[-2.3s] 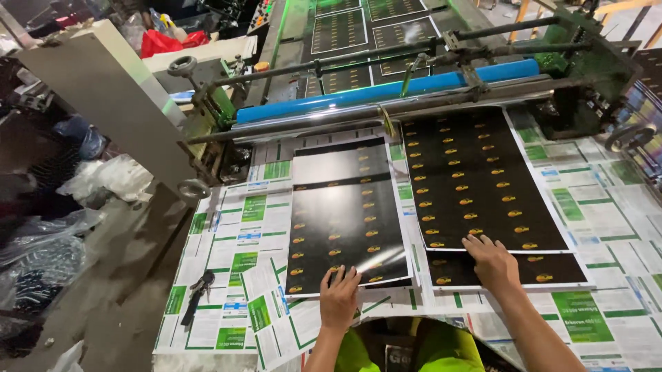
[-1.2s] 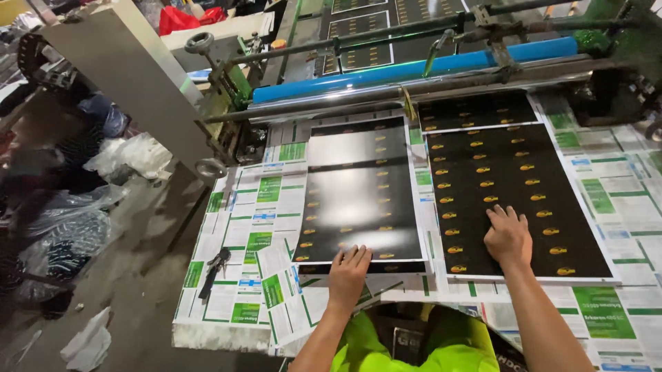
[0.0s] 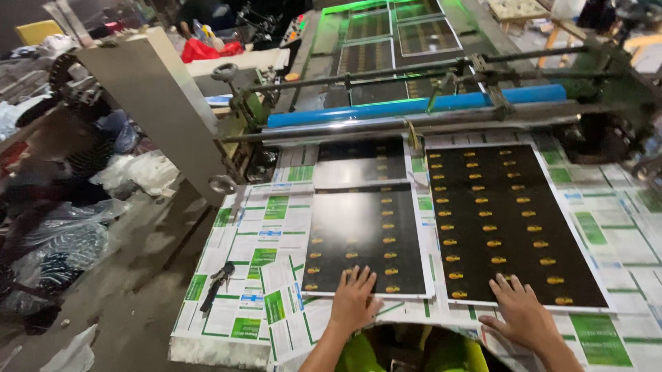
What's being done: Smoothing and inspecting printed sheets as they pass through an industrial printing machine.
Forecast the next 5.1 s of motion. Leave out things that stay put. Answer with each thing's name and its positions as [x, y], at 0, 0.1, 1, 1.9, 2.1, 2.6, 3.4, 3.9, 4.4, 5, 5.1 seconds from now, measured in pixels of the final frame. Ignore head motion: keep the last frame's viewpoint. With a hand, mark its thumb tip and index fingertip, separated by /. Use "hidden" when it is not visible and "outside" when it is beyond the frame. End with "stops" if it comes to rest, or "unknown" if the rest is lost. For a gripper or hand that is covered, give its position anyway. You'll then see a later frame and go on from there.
black sheet with gold logos: [505, 222] [505, 222] [498, 201] [473, 65] stops
black sheet with gold logos: [365, 238] [365, 238] [368, 218] [374, 211] [379, 205] [380, 182] [394, 83] stops
black sheet with gold logos: hidden hidden [512, 240] [512, 240] [512, 240] [512, 240] [512, 240] [507, 203] [501, 197] [450, 75] [450, 75]
black sheet with gold logos: hidden hidden hidden [396, 279] [396, 279] [396, 279] [396, 279] [396, 279] [372, 215] [378, 214] [380, 213]
left hand: [380, 300]/[373, 274] [378, 298]/[373, 275] [369, 289]/[371, 278] [358, 283]/[374, 274] [364, 277]/[369, 262] [367, 261]/[369, 249] [379, 296]/[375, 271] [375, 291]/[374, 272] stops
right hand: [481, 319]/[493, 280] [491, 313]/[492, 283] [502, 294]/[489, 276] [494, 251]/[488, 237] [493, 249]/[488, 238] [493, 244]/[490, 235] [479, 307]/[491, 274] [517, 266]/[515, 261] [501, 285]/[486, 263] [490, 252]/[479, 231] [490, 250]/[481, 232]

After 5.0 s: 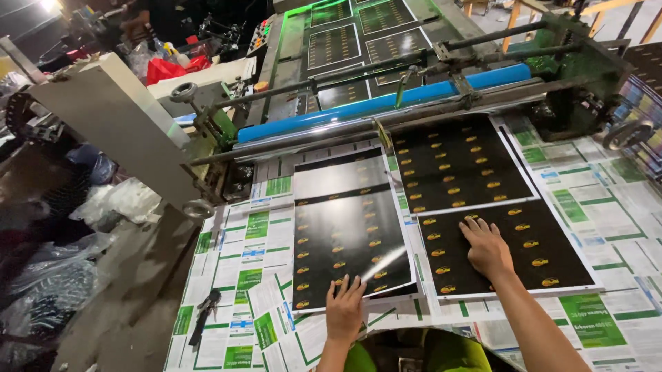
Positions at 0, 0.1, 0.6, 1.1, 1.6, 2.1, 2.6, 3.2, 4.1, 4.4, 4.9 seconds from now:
black sheet with gold logos: [348, 227] [349, 226] [343, 221] [330, 189] [339, 97] stops
black sheet with gold logos: [502, 246] [502, 246] [502, 246] [502, 246] [502, 246] [481, 197] [474, 180] [381, 79] stops
black sheet with gold logos: hidden hidden [342, 236] [342, 236] [342, 236] [342, 236] [342, 236] [352, 226] [339, 194] [336, 184] [334, 90]
left hand: [360, 298]/[364, 283] [359, 298]/[365, 281] [352, 297]/[355, 283] [347, 247]/[353, 238] [369, 302]/[361, 277] [364, 297]/[361, 275] [370, 298]/[366, 275] [361, 297]/[365, 280] [348, 259]/[358, 244] [356, 249]/[356, 228] [369, 300]/[362, 278]
right hand: [475, 242]/[462, 221] [475, 240]/[464, 222] [470, 236]/[464, 224] [473, 233]/[464, 222] [471, 300]/[474, 262] [496, 259]/[491, 246] [486, 267]/[471, 246] [478, 241]/[469, 223] [477, 235]/[468, 223] [473, 239]/[466, 229] [478, 302]/[472, 271]

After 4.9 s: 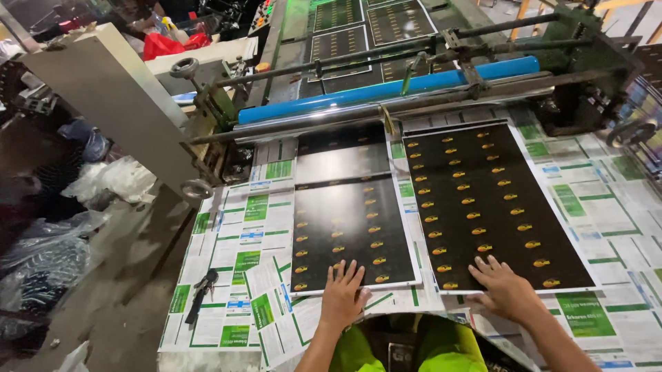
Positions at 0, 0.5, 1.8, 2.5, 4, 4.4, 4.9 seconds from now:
black sheet with gold logos: [488, 205] [482, 203] [419, 53] stops
black sheet with gold logos: [350, 231] [350, 231] [362, 208] [358, 192] [349, 74] stops
black sheet with gold logos: hidden hidden [500, 233] [500, 233] [482, 195] [483, 187] [473, 164]
left hand: [369, 292]/[362, 269] [367, 289]/[362, 268] [360, 279]/[361, 272] [350, 284]/[357, 264] [359, 290]/[358, 273] stops
right hand: [477, 296]/[472, 266] [480, 296]/[470, 271] [463, 234]/[456, 216] [460, 230]/[456, 217] [498, 254]/[496, 244] [486, 278]/[470, 256] [476, 240]/[460, 222]

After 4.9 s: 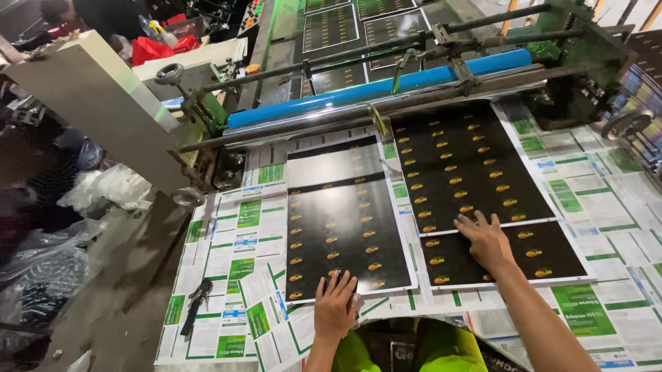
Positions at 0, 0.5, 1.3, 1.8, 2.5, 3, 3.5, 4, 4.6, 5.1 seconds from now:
black sheet with gold logos: [463, 165] [384, 57] stops
black sheet with gold logos: [343, 217] [342, 217] [336, 201] [329, 176] [322, 76] stops
black sheet with gold logos: [507, 254] [507, 254] [507, 254] [507, 254] [507, 254] [464, 228] [460, 171] [381, 53] stops
black sheet with gold logos: hidden hidden [335, 271] [335, 271] [335, 271] [335, 271] [335, 271] [342, 219] [331, 219] [326, 184]
left hand: [356, 298]/[355, 279] [350, 291]/[353, 277] [341, 276]/[345, 258] [339, 242]/[343, 220] [360, 294]/[354, 274] [358, 294]/[355, 274] [357, 295]/[353, 275] [355, 292]/[354, 274] [348, 295]/[355, 275] [336, 261]/[345, 236]
right hand: [472, 236]/[456, 219] [476, 234]/[469, 214] [476, 229]/[469, 214] [475, 231]/[465, 216] [480, 284]/[474, 262] [490, 276]/[473, 262] [469, 241]/[456, 225] [469, 230]/[458, 211] stops

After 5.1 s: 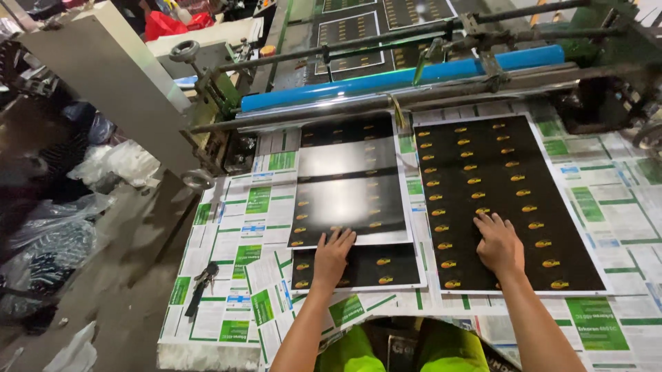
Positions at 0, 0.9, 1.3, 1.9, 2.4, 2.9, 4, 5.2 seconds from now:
black sheet with gold logos: [349, 181] [359, 65] stops
black sheet with gold logos: [499, 202] [498, 207] [504, 208] [490, 178] outside stops
black sheet with gold logos: [367, 267] [367, 267] [367, 267] [367, 267] [367, 267] [368, 246] [355, 177] [355, 75]
black sheet with gold logos: hidden [544, 265] [544, 265] [544, 265] [544, 265] [544, 265] [544, 265] [503, 214]
left hand: [344, 256]/[355, 232] [363, 293]/[360, 270] [366, 291]/[361, 269] [364, 291]/[360, 269] [365, 292]/[361, 270] [358, 285]/[362, 268] [344, 238]/[354, 217] [367, 290]/[365, 269]
right hand: [488, 235]/[473, 217] [492, 282]/[485, 273] [507, 281]/[490, 265] [486, 255]/[471, 235] [474, 237]/[462, 215] [477, 247]/[465, 224] [493, 299]/[492, 280] [509, 296]/[492, 274]

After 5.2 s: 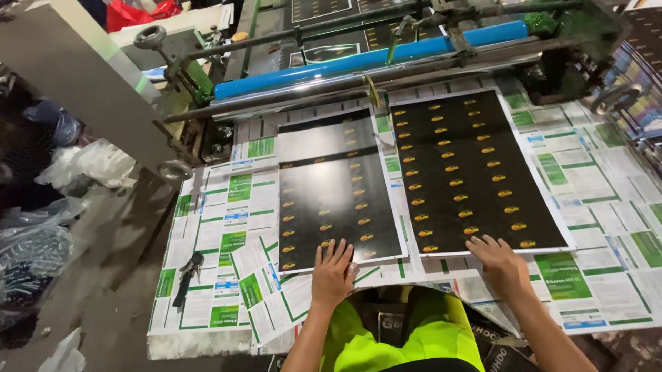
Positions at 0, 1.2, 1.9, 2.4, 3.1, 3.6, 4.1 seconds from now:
black sheet with gold logos: [471, 170] [395, 13] stops
black sheet with gold logos: [336, 189] [336, 189] [330, 197] [335, 192] [332, 152] [326, 133] [326, 133]
left hand: [353, 266]/[351, 246] [354, 272]/[353, 252] [348, 244]/[347, 245] [342, 266]/[349, 249] [337, 211]/[341, 193] [362, 273]/[353, 247] [355, 270]/[348, 250]
right hand: [487, 261]/[470, 243] [465, 212]/[450, 193] [454, 216]/[457, 204] [453, 218]/[456, 205] [453, 216]/[456, 203] [454, 224]/[454, 215] [458, 263]/[455, 231]

